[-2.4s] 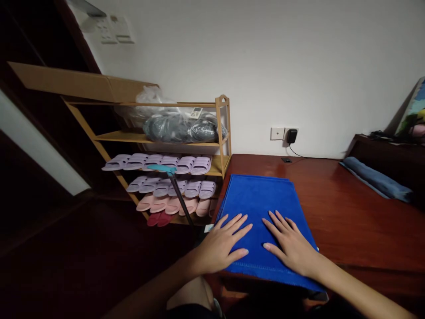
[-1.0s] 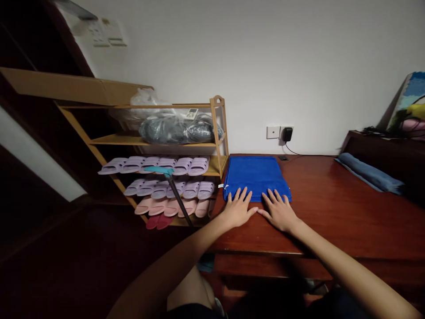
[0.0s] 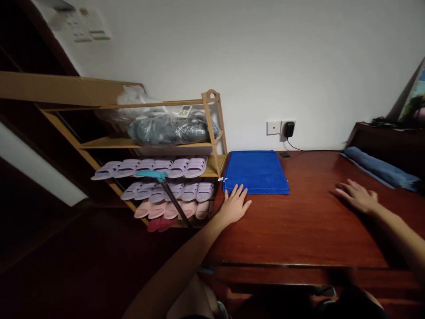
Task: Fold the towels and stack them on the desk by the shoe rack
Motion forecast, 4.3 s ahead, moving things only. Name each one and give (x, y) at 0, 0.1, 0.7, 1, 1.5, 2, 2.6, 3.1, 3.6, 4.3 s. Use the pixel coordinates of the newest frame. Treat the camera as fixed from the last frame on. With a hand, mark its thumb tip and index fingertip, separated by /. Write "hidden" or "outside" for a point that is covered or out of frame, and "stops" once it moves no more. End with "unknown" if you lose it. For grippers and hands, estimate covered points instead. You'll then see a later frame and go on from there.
gray-blue towel with white lettering: (378, 168) (378, 168) (378, 168) (377, 170) (378, 192) (366, 202) (319, 237) (283, 236) (272, 226) (288, 220)
left hand: (250, 202)/(247, 190) (250, 202)/(248, 190) (250, 201)/(248, 189) (249, 201)/(248, 189) (249, 202)/(248, 190) (248, 202)/(247, 190) (278, 239)/(276, 216) (256, 265)/(266, 228) (229, 225)/(238, 211) (263, 170)/(269, 166)
right hand: (339, 187)/(340, 186) (364, 190)/(369, 189) (372, 189)/(380, 187) (367, 188)/(380, 190) (337, 202)/(348, 207) (341, 197)/(355, 194) (293, 228)/(307, 227) (310, 233)/(302, 203) (316, 235)/(307, 216) (295, 301)/(280, 271)

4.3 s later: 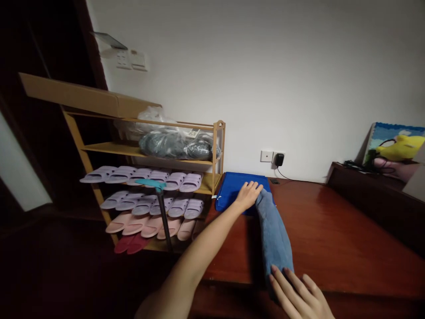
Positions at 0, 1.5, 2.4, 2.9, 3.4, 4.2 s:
gray-blue towel with white lettering: (275, 236) (271, 245) (264, 245) (264, 246) (254, 243) (254, 243)
left hand: (256, 191)/(261, 189) (266, 249)/(266, 229) (264, 231)/(265, 216) (263, 231)/(264, 221) (229, 215)/(229, 213) (232, 229)/(238, 209)
right hand: (278, 311)/(266, 281) (282, 236)/(286, 236) (272, 245)/(266, 242) (279, 264)/(274, 239) (282, 261)/(273, 246) (276, 216)/(279, 218)

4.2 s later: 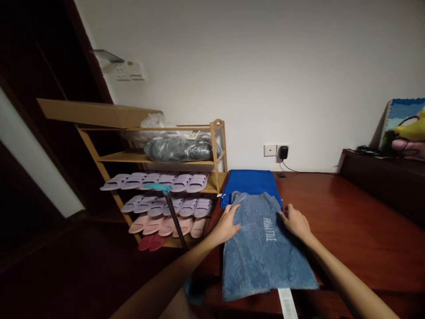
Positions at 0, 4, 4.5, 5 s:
gray-blue towel with white lettering: (260, 239) (280, 233) (279, 230) (283, 230)
left hand: (236, 226)/(241, 206) (214, 184)/(212, 190) (213, 182)/(212, 188) (224, 212)/(224, 198)

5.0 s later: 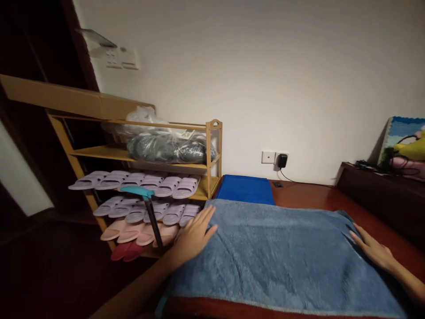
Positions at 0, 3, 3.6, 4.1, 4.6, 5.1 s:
left hand: (214, 226)/(216, 208) outside/(224, 286) (224, 293)/(234, 261) (213, 217)/(212, 204) (214, 217)/(213, 207) (265, 206)/(267, 199)

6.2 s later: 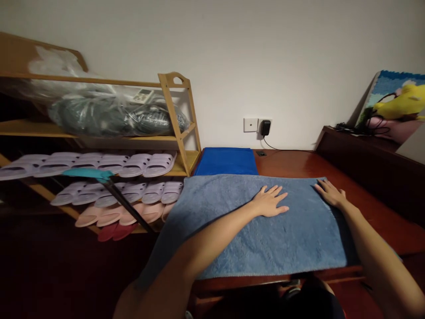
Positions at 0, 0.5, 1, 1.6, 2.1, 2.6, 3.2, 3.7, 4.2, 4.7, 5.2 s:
gray-blue towel with white lettering: (260, 223) (261, 218) (270, 217) (266, 235) (260, 215) (231, 187) (231, 172) (234, 192) (245, 201) (225, 190) hidden
left hand: (289, 210)/(288, 195) (268, 178)/(266, 176) (271, 167)/(266, 170) (224, 119)/(220, 118) (187, 120)/(186, 108) (166, 105)/(153, 97) (164, 97)/(162, 76) (161, 99)/(161, 90) (163, 94)/(160, 89) (147, 80)/(139, 88) (65, 3)/(56, 16)
right hand: (315, 184)/(316, 180) (308, 215)/(304, 206) (286, 282)/(285, 261) (354, 188)/(354, 173) (353, 112)/(350, 103) (331, 107)/(333, 97) (342, 93)/(353, 79) (357, 97)/(368, 85) (378, 90)/(389, 76) (361, 102)/(369, 94) (419, 71)/outside

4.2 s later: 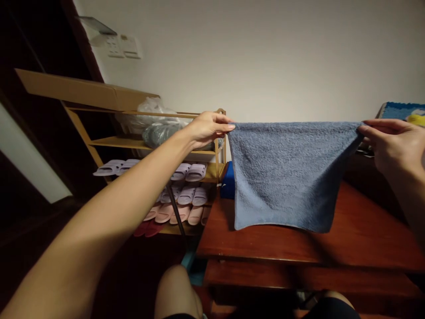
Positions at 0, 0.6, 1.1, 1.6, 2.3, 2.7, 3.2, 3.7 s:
gray-blue towel with white lettering: (288, 174) (278, 171) (275, 161) (270, 225) (255, 232) (254, 227) (256, 232) (259, 233)
left hand: (235, 129)/(236, 127) (228, 122)/(225, 126) (216, 102)/(214, 107) (210, 149)/(207, 153) (226, 184)/(223, 186) (223, 187)/(224, 189) (226, 189)/(229, 186) (227, 193)/(229, 190)
right hand: (358, 128)/(366, 120) (350, 134)/(355, 129) (367, 125)/(376, 123) (355, 163)/(355, 161) (286, 188)/(288, 192) (283, 190)/(284, 193) (281, 194)/(285, 198) (282, 194)/(283, 198)

